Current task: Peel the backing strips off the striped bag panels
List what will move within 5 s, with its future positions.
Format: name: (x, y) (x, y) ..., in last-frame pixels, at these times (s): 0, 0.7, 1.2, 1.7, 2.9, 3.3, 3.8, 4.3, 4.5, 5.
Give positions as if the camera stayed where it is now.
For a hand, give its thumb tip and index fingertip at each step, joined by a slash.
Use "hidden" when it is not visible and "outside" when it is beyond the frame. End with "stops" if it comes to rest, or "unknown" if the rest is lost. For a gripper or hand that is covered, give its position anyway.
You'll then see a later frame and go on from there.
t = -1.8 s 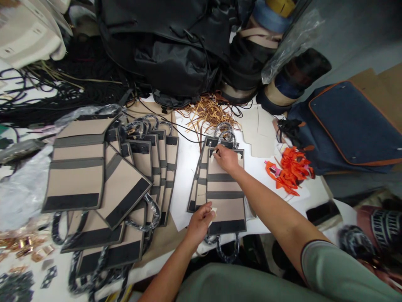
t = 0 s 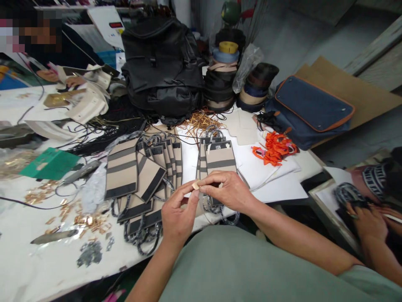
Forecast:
striped bag panel with black back: (222, 164) (222, 164) (222, 164) (222, 164) (222, 164) (222, 164) (222, 164) (221, 172) (223, 175) (289, 158)
long cream tape strip: (199, 193) (195, 204) (191, 193) (198, 183) (213, 169) (215, 185) (214, 190) (211, 192) (211, 189) (210, 192)
left hand: (199, 194)/(198, 186) (192, 198)/(195, 193) (186, 193)/(189, 193) (201, 188)/(202, 184) (213, 168)/(214, 170) (218, 180)/(218, 181) (216, 184)/(217, 185) (212, 176)/(212, 179) (213, 173)/(212, 177) (213, 177)/(212, 182)
right hand: (202, 188)/(196, 187) (199, 192)/(198, 197) (207, 179)/(205, 179) (198, 183)/(198, 183) (218, 162)/(217, 164) (217, 145)/(217, 147) (219, 145)/(220, 144) (226, 147)/(230, 144) (229, 149)/(231, 150) (285, 132)/(289, 131)

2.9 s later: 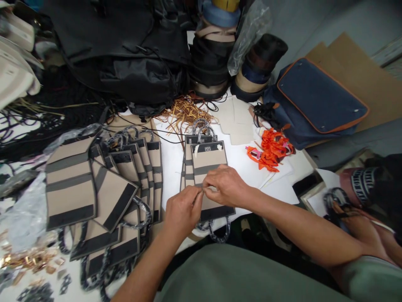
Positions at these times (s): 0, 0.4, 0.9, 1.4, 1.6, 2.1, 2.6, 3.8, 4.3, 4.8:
striped bag panel with black back: (212, 172) (212, 172) (212, 172) (211, 182) (213, 184) (290, 168) (268, 161) stops
long cream tape strip: (202, 197) (204, 205) (202, 209) (198, 213) (199, 209) (197, 218) (199, 210) (198, 208) (198, 204) (199, 201)
left hand: (202, 197)/(204, 199) (207, 197)/(208, 199) (205, 200)/(206, 202) (200, 191)/(200, 194) (201, 188)/(200, 191) (201, 199)/(200, 201) (203, 198)/(197, 204) (206, 176)/(207, 178) (201, 185)/(201, 182) (202, 182)/(200, 185)
right hand: (209, 186)/(208, 189) (207, 149)/(206, 150) (209, 147)/(210, 147) (218, 152)/(222, 147) (222, 155)/(223, 155) (298, 144)/(302, 143) (226, 172)/(225, 167) (209, 150)/(209, 154) (212, 140)/(213, 142) (217, 133)/(218, 136)

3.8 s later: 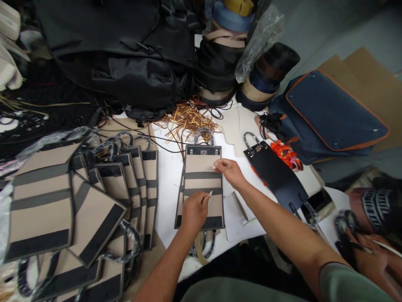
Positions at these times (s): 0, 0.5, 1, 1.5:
long cream tape strip: (200, 239) (198, 229) (201, 228) (202, 240)
left hand: (209, 197)/(210, 200) (203, 205)/(202, 201) (205, 204)/(202, 206) (210, 209)/(208, 207)
right hand: (214, 165)/(213, 169) (216, 153)/(217, 154) (223, 145)/(223, 148) (212, 207)/(211, 207)

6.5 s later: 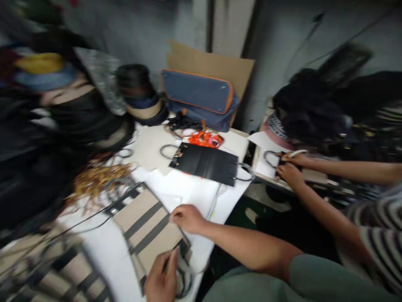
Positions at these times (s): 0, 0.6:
right hand: (170, 223)/(169, 224) (103, 226)/(105, 223)

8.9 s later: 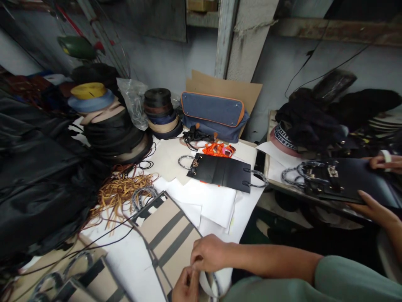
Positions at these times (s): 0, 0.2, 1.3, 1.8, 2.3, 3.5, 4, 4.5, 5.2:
striped bag panel with black back: (171, 241) (171, 241) (171, 241) (168, 253) (192, 240) (226, 164) (225, 163) (216, 187) (216, 187)
long cream tape strip: (205, 284) (211, 296) outside outside outside hidden hidden outside outside
right hand: (195, 273)/(190, 264) (204, 276)/(198, 267) (163, 225)/(166, 226) (164, 218)/(164, 220) (190, 200)/(191, 202) (200, 168)/(199, 170) (199, 168)/(198, 167) (189, 203)/(188, 207) (161, 204)/(163, 205)

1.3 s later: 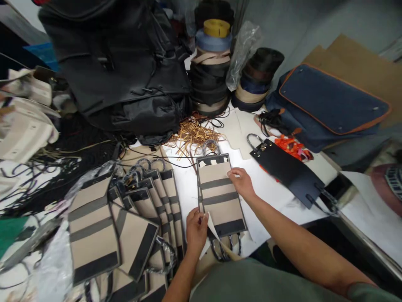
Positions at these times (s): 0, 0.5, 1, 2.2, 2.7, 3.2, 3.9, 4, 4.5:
striped bag panel with black back: (220, 195) (221, 197) (290, 207) (338, 164) (345, 163) (393, 181) (393, 181) (393, 181) hidden
long cream tape strip: (219, 239) (218, 237) (222, 249) hidden hidden (221, 242) (216, 257) (215, 254) (214, 249)
left hand: (207, 215)/(208, 221) (214, 218)/(210, 223) (218, 229)/(214, 235) unknown
right hand: (230, 176)/(229, 178) (227, 172)/(226, 173) (287, 173)/(282, 175) (277, 152)/(274, 153) (274, 151)/(272, 150) (260, 174)/(256, 177) (226, 160)/(225, 161) stops

